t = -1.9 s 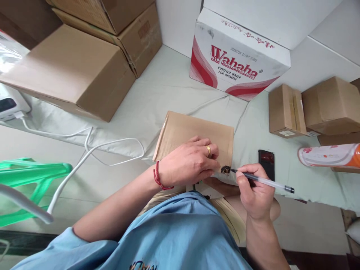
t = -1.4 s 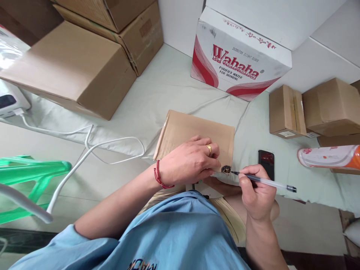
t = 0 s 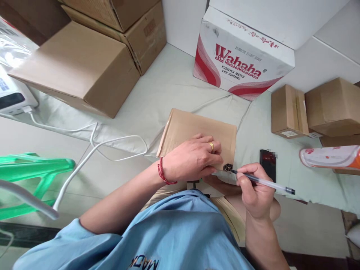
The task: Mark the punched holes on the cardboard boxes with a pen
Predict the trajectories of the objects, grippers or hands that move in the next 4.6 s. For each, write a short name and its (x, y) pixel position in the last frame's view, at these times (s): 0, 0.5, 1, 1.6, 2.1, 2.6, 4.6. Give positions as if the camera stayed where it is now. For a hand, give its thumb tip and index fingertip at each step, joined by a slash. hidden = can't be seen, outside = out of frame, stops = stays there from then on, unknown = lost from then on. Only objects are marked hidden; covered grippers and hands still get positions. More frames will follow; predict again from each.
black and clear pen: (263, 181) (266, 179) (265, 178) (284, 195) (276, 180) (270, 169) (236, 153)
right hand: (238, 172)/(236, 175) (241, 172)/(239, 175) (242, 169)/(241, 171) (256, 179)/(251, 185) unknown

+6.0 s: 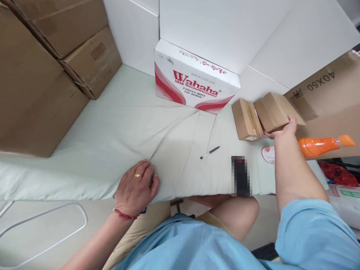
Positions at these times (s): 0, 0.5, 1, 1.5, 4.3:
square-ended cardboard box with a corner hole: (278, 112) (232, 151) (190, 175) (185, 181) (208, 180)
left hand: (154, 172)/(154, 167) (155, 175)/(157, 174) (155, 197)/(155, 160) (121, 184)/(160, 174) (134, 215)/(164, 189)
right hand: (293, 115)/(283, 114) (256, 173)/(244, 161) (227, 190)/(223, 171) (211, 215)/(231, 174) (241, 184)/(228, 192)

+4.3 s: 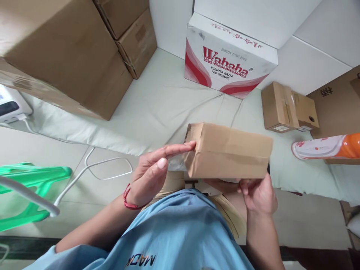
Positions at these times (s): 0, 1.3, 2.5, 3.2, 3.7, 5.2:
black and clear pen: (223, 140) (223, 140) (279, 159) (277, 117) (256, 101) (295, 164)
square-ended cardboard box with a corner hole: (228, 151) (197, 151) (208, 155) stops
left hand: (167, 158)/(190, 147) (208, 195)/(220, 198) (227, 195)/(209, 147) (228, 179)/(223, 152) (227, 179)/(222, 153) (171, 148)/(174, 126)
right hand: (261, 167)/(245, 173) (226, 165)/(228, 168) (287, 142)/(255, 149) (245, 118)/(236, 126) (225, 107)/(220, 121) (270, 140)/(265, 141)

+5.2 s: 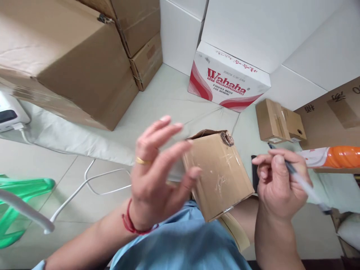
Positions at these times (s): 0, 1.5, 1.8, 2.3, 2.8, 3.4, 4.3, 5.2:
black and clear pen: (298, 177) (290, 169) (275, 178) (257, 169) (241, 162) stops
square-ended cardboard box with a corner hole: (218, 174) (218, 174) (218, 174) (254, 158) (267, 104) (254, 93) (265, 100) (261, 119)
black smartphone: (255, 173) (255, 173) (255, 173) (255, 173) (255, 173) (255, 173) (257, 175) (265, 177)
left hand: (194, 164)/(196, 144) (225, 196)/(252, 139) (223, 192)/(258, 135) (213, 177)/(217, 121) (236, 130)/(247, 83) (238, 122)/(242, 83) (239, 127)/(254, 109) (231, 133)/(243, 122)
right hand: (275, 155)/(269, 155) (278, 156)/(276, 156) (268, 174)/(266, 169) (251, 174)/(249, 155) (242, 132)/(249, 115) (261, 159)/(271, 158) (249, 174)/(260, 174) (256, 177)/(267, 175)

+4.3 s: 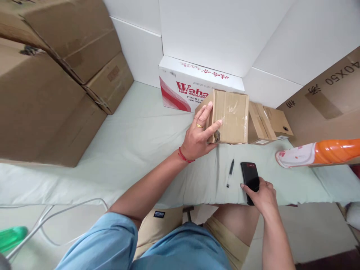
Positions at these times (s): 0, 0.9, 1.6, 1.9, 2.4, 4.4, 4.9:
square-ended cardboard box with a corner hole: (226, 117) (233, 132) (240, 129) (243, 127) (201, 126) hidden hidden
black smartphone: (251, 182) (257, 191) (245, 174) (244, 176) (261, 179) stops
left hand: (219, 139)/(226, 121) (214, 145)/(221, 133) unknown
right hand: (243, 183)/(255, 179) (247, 189)/(259, 183) (217, 175)/(244, 167) (217, 177)/(245, 168) (250, 180)/(266, 176) (221, 187)/(219, 186) (221, 186)/(219, 186)

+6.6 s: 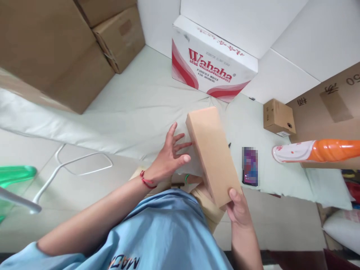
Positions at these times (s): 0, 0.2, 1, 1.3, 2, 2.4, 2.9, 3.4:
narrow taped cardboard box with a white label: (214, 155) (200, 156) (187, 141) (199, 134) (211, 125) (206, 156) (224, 154) (225, 159)
left hand: (191, 156)/(175, 124) (194, 148)/(180, 127) (166, 115)/(182, 121) (202, 144)/(165, 103) (197, 160)/(174, 100) (204, 166)/(232, 152) (174, 141)/(170, 131) (205, 169)/(196, 138)
right hand: (229, 187)/(223, 168) (216, 189)/(215, 166) (228, 187)/(220, 178) (229, 181)/(222, 176) (227, 173)/(221, 169) (231, 180)/(242, 149) (248, 172)/(249, 161) (251, 177)/(248, 165)

